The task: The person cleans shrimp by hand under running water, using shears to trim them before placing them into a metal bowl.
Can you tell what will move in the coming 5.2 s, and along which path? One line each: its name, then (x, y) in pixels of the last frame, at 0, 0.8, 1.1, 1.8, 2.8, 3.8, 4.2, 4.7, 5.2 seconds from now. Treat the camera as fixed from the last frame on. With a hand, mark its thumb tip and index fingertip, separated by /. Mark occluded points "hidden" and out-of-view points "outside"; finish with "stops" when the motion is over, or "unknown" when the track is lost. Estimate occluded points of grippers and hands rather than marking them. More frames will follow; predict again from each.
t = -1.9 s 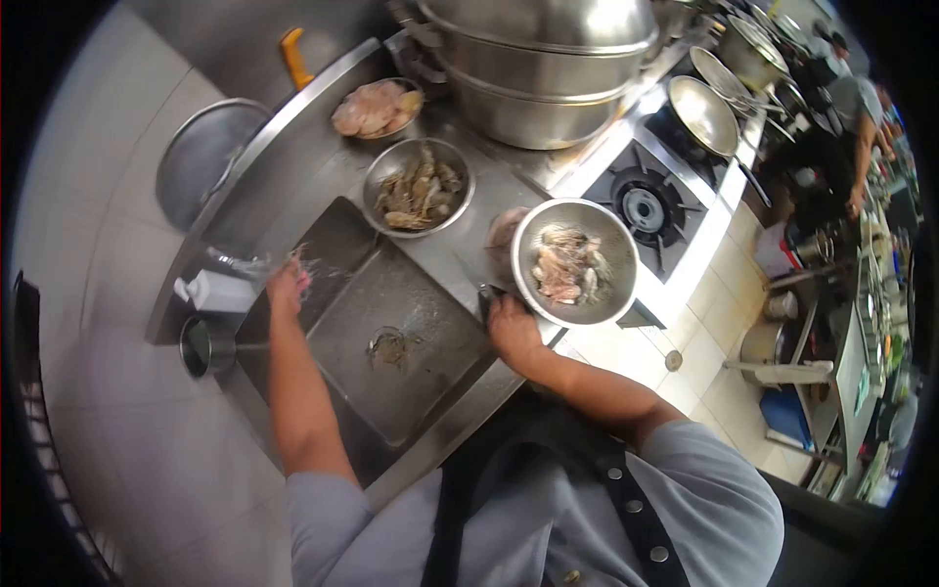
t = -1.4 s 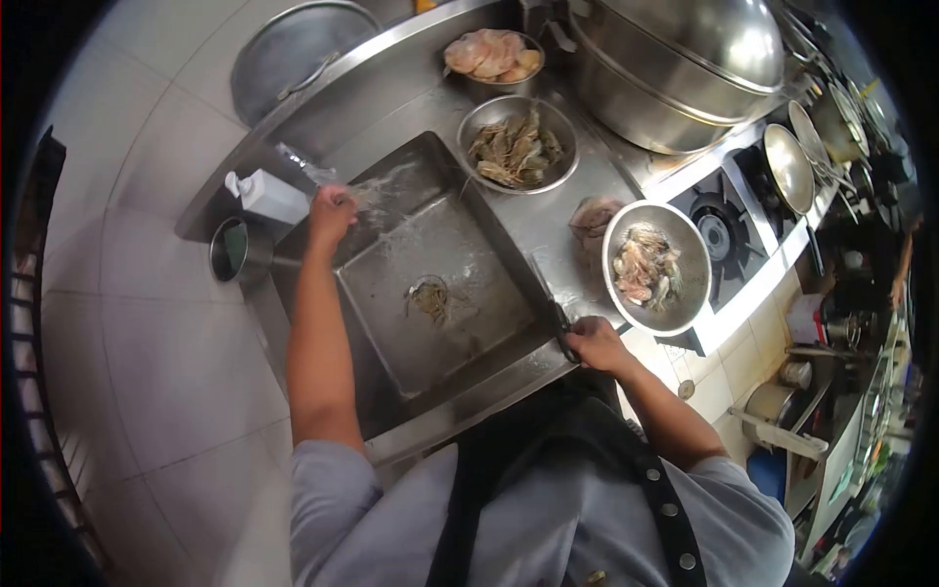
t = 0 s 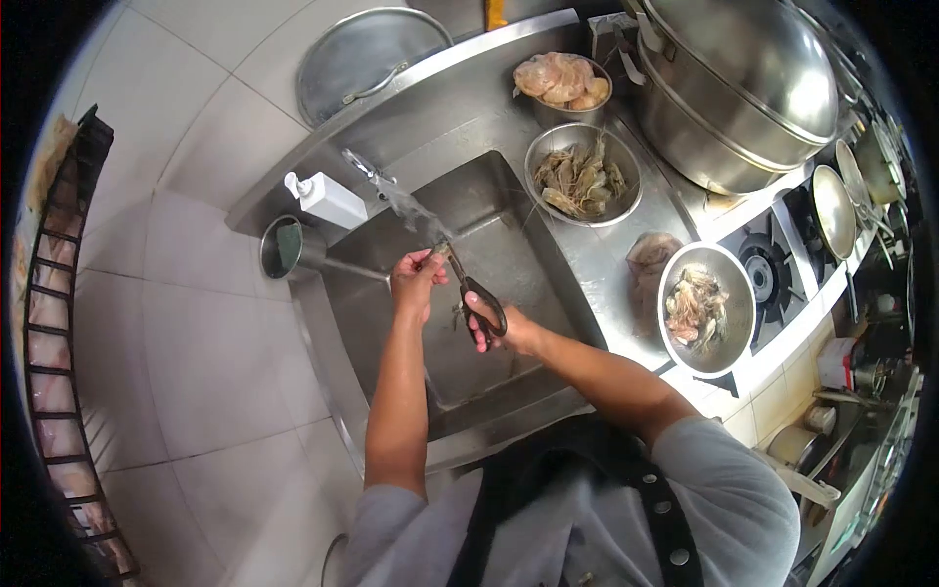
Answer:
black-handled kitchen shears: (468, 286) (560, 309) (613, 296) (611, 261) stops
raw gray shrimp: (436, 255) (418, 235) (426, 216) (404, 213) (411, 211) (414, 215) (415, 214) (412, 209) (409, 204)
left hand: (437, 250)/(431, 247) (417, 226)/(412, 221) (430, 210)/(424, 202) (407, 211)/(404, 201) (413, 206)/(413, 217) (418, 215)/(420, 214) (420, 212)/(421, 207) (429, 207)/(411, 203) (426, 205)/(412, 195)
right hand: (471, 288)/(475, 323) (560, 328)/(578, 330) (608, 328)/(622, 331) (415, 217)/(423, 213) (416, 208)/(427, 208) (424, 206)/(434, 211) (418, 201)/(433, 207) (420, 204)/(433, 205) (419, 201)/(431, 200)

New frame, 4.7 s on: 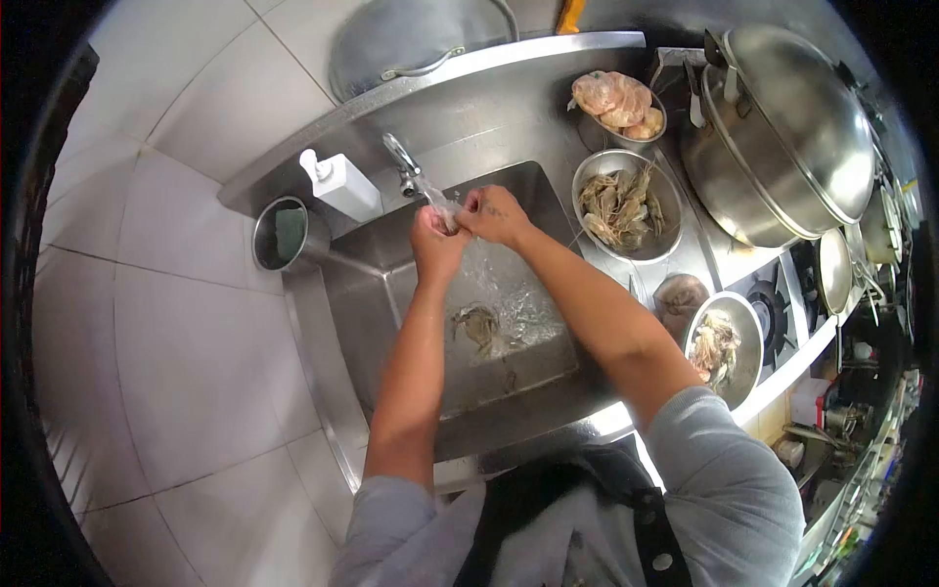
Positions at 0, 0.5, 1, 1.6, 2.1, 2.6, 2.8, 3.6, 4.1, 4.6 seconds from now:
black-handled kitchen shears: (635, 289) (635, 289) (635, 289) (635, 289) (635, 289) (635, 289) (635, 289) (635, 289) (635, 289) (626, 329)
raw gray shrimp: (449, 216) (447, 209) (450, 212) (441, 229) (451, 220) (444, 223) (451, 220) (608, 342) (747, 396) hidden
left hand: (471, 217)/(450, 209) (467, 214)/(451, 199) (470, 209)/(456, 204) (450, 218)/(434, 215) (455, 225)/(445, 204) (453, 236)/(444, 216) (460, 222)/(447, 202) (493, 313)/(475, 296) (622, 222)/(622, 215) (625, 230)/(619, 222)
right hand: (461, 212)/(472, 214) (461, 208)/(472, 208) (464, 209)/(476, 210) (464, 198)/(472, 206) (467, 225)/(463, 203) (461, 222)/(459, 214) (465, 220)/(467, 211) (613, 345)/(614, 336) (728, 420)/(736, 406) (643, 396)/(651, 381)

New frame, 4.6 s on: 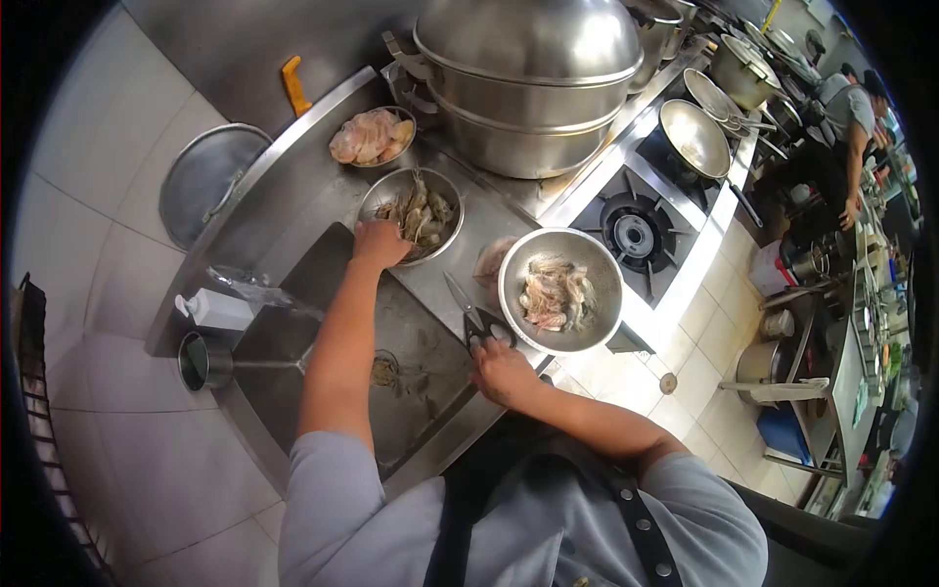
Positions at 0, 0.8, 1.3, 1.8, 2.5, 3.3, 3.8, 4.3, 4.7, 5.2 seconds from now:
black-handled kitchen shears: (475, 316) (467, 354) (337, 332) (343, 332) (335, 335) (326, 328) (327, 318) (424, 337) (467, 306) (460, 288)
raw gray shrimp: (390, 220) (283, 288) (283, 328) (268, 320) (283, 318) (281, 314) (283, 311) (266, 303) (286, 302) (310, 327)
left hand: (398, 240)/(394, 236) (276, 289)/(271, 287) (286, 329)/(277, 320) (274, 322)/(271, 316) (275, 311)/(276, 310) (279, 310)/(278, 309) (276, 306)/(277, 304) (276, 295)/(266, 293) (291, 293)/(285, 292) (312, 322)/(313, 318)
right hand: (481, 368)/(483, 351) (458, 371)/(466, 370) (305, 333)/(334, 366) (312, 327)/(329, 362) (308, 335)/(328, 365) (300, 329)/(322, 358) (299, 320)/(320, 345) (390, 352)/(411, 358) (453, 338)/(475, 332) (314, 328)/(315, 319)

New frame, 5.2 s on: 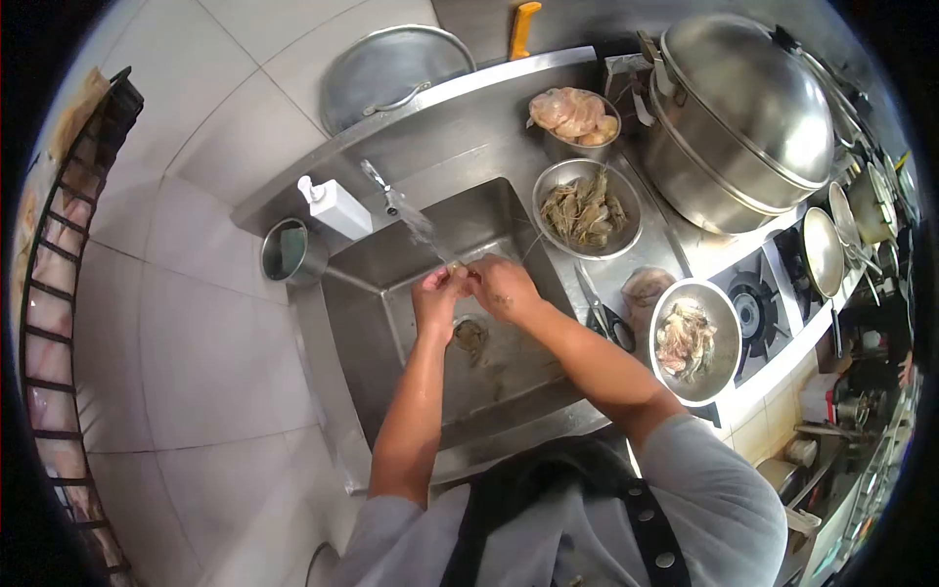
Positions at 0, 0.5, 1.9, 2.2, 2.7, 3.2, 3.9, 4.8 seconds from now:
raw gray shrimp: (459, 273) (473, 314) (515, 326) (462, 287) (427, 247) (411, 224) (411, 226) (418, 244)
left hand: (462, 268)/(461, 264) (475, 311)/(472, 306) (524, 330)/(505, 318) (475, 291)/(462, 285) (428, 252)/(424, 247) (431, 228)/(413, 216) (431, 222)/(417, 214) (421, 231)/(417, 228)
right hand: (471, 277)/(472, 268) (485, 323)/(496, 320) (529, 325)/(540, 328) (476, 285)/(485, 286) (433, 244)/(445, 247) (420, 221)/(431, 222) (420, 209)/(430, 207) (456, 188)/(459, 196)

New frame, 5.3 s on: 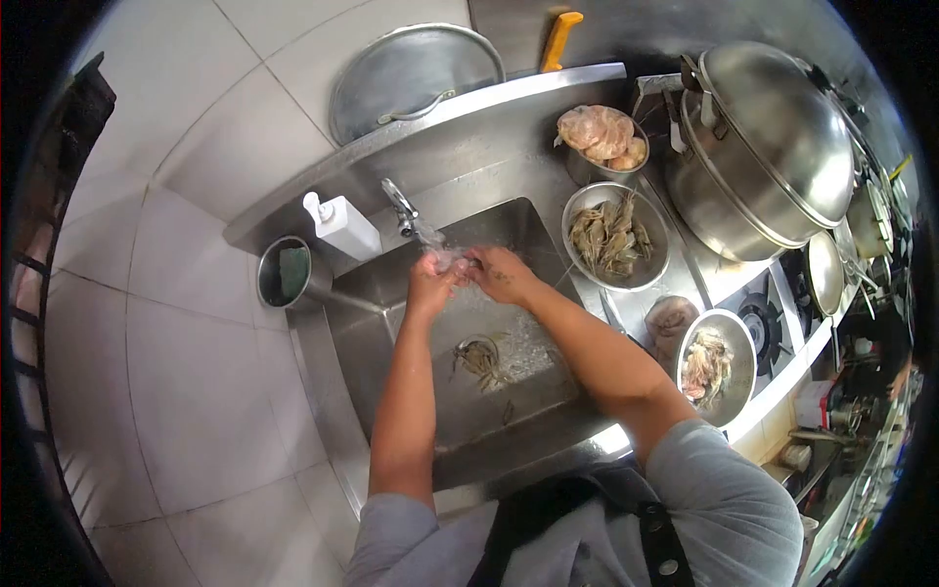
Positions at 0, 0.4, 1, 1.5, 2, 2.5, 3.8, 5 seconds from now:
black-handled kitchen shears: (613, 313) (613, 313) (613, 313) (613, 313) (613, 313) (609, 342) (511, 328) (508, 335)
raw gray shrimp: (456, 263) (495, 263) (677, 355) (770, 362) hidden hidden hidden hidden
raw gray shrimp: hidden hidden hidden hidden (619, 228) (505, 238) (475, 304) (457, 305)
left hand: (462, 258)/(455, 252) (447, 274)/(444, 269) (552, 276)/(547, 268) (648, 251)/(631, 252) (629, 244)/(624, 239) (496, 222)/(500, 219) (482, 305)/(471, 298) (465, 313)/(456, 298)
right hand: (467, 269)/(468, 253) (500, 266)/(501, 250) (688, 355)/(681, 347) (779, 366)/(767, 358) (684, 420)/(684, 398) (631, 379)/(633, 368) (523, 347)/(536, 366) (529, 344)/(536, 373)

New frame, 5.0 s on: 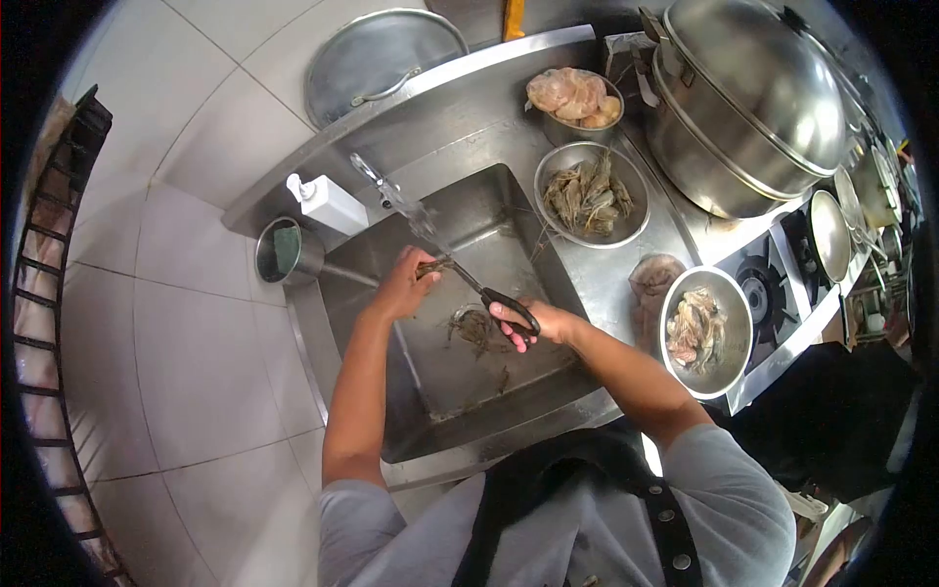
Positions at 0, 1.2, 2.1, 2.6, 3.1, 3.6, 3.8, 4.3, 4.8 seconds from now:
black-handled kitchen shears: (487, 296) (466, 317) (470, 296) (473, 315) (480, 304) (484, 293) (482, 286) (478, 282) (563, 309)
raw gray shrimp: (430, 267) (429, 255) (438, 258) (431, 255) (428, 253) (434, 263) (444, 261) (440, 256) (430, 221)
left hand: (437, 274)/(428, 260) (432, 251)/(421, 250) (440, 260)/(432, 260) (432, 258)/(418, 251) (430, 257)/(420, 255) (434, 259)/(429, 258) (443, 259)/(439, 259) (439, 252)/(435, 253) (428, 212)/(422, 218)
right hand: (493, 299)/(507, 330) (473, 312)/(463, 358) (464, 299)/(475, 329) (483, 305)/(474, 355) (483, 299)/(487, 338) (486, 296)/(496, 327) (485, 292)/(492, 324) (487, 283)/(490, 323) (564, 329)/(580, 334)

